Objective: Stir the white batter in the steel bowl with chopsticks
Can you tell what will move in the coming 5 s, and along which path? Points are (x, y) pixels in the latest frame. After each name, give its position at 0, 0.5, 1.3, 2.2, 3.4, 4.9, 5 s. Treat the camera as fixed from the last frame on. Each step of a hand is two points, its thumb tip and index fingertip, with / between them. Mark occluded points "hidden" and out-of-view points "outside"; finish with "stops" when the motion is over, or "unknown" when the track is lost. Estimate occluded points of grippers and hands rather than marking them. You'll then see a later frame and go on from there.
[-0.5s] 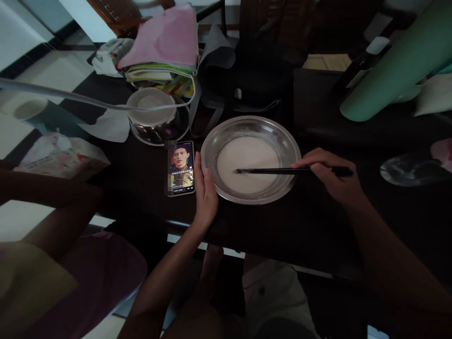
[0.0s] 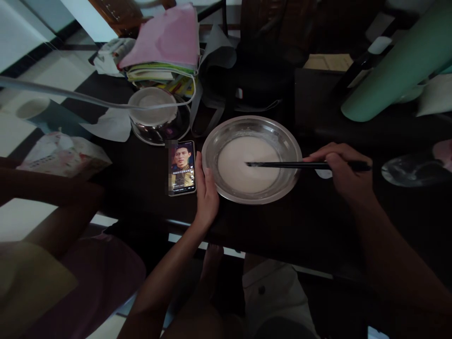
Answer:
pair of black chopsticks: (309, 165) (305, 172) (296, 171) (314, 167) (300, 172) (300, 172) (301, 164)
right hand: (322, 156)/(309, 160) (320, 158)/(307, 162) (314, 162)/(303, 165) (326, 155)/(313, 157) (319, 159)/(305, 165) stops

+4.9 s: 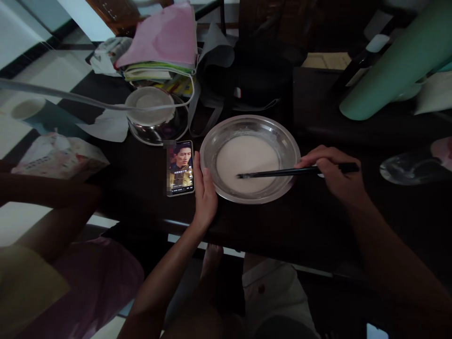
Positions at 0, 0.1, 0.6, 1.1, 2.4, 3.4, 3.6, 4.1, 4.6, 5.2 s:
pair of black chopsticks: (298, 171) (300, 164) (312, 167) (304, 170) (311, 166) (302, 164) (304, 171) (297, 166) (312, 165) (296, 167)
right hand: (317, 159)/(305, 161) (317, 158)/(305, 160) (325, 153)/(312, 156) (318, 156)/(307, 158) (323, 154)/(311, 157) (317, 157)/(305, 160) (318, 158)/(306, 161) (313, 161)/(302, 162) (324, 153)/(313, 156) (311, 162)/(301, 163)

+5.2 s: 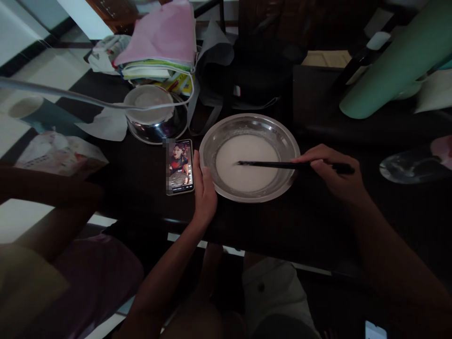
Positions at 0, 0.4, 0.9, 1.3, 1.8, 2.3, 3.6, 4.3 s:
pair of black chopsticks: (296, 166) (298, 164) (313, 166) (310, 169) (295, 169) (309, 165) (296, 169) (297, 170)
right hand: (311, 161)/(301, 162) (315, 159)/(303, 161) (327, 151)/(313, 156) (324, 153)/(311, 158) (313, 160)/(302, 163) (322, 154)/(310, 158) (313, 159)/(303, 162) (315, 159)/(304, 160)

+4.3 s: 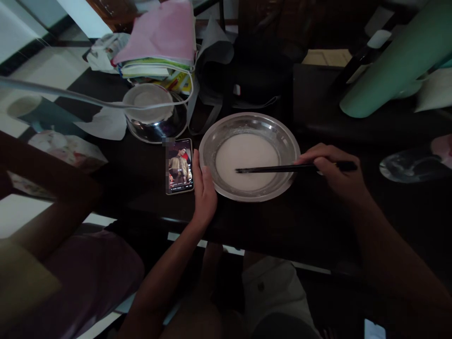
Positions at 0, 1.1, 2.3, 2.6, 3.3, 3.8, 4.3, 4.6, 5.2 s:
pair of black chopsticks: (297, 169) (297, 168) (297, 163) (296, 170) (310, 168) (295, 167) (308, 161) (298, 161) (298, 169)
right hand: (315, 157)/(303, 158) (313, 157)/(302, 158) (312, 158)/(301, 161) (313, 158)/(301, 161) (324, 151)/(311, 160) (313, 158)/(302, 161) (321, 151)/(309, 156) (314, 157)/(303, 159) (314, 157)/(303, 160)

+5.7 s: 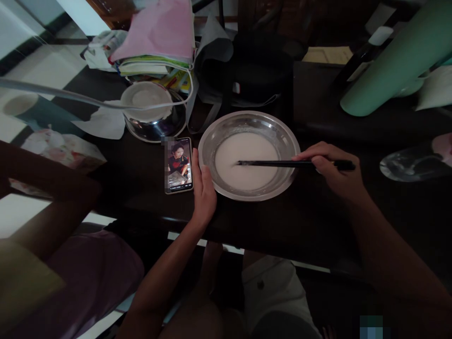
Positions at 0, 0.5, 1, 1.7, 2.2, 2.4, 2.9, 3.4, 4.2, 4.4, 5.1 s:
pair of black chopsticks: (296, 164) (314, 160) (312, 167) (316, 161) (305, 166) (304, 159) (311, 163) (293, 167) (299, 161) (305, 166) (313, 165)
right hand: (313, 156)/(303, 158) (328, 146)/(315, 152) (325, 149)/(311, 155) (328, 147)/(314, 152) (320, 151)/(308, 156) (318, 152)/(306, 155) (322, 149)/(309, 154) (311, 157)/(299, 161) (315, 154)/(302, 158) (319, 153)/(306, 158) (326, 148)/(312, 155)

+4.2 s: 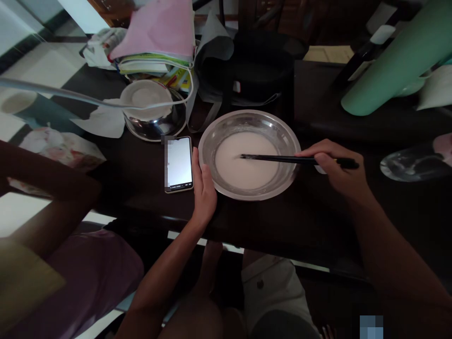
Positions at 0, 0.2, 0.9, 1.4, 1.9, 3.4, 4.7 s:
pair of black chopsticks: (299, 160) (305, 166) (313, 165) (298, 165) (309, 159) (306, 160) (296, 165)
right hand: (316, 154)/(303, 158) (319, 153)/(306, 157) (326, 148)/(312, 154) (317, 154)/(306, 156) (322, 150)/(308, 155) (319, 151)/(306, 155) (312, 157)/(302, 160)

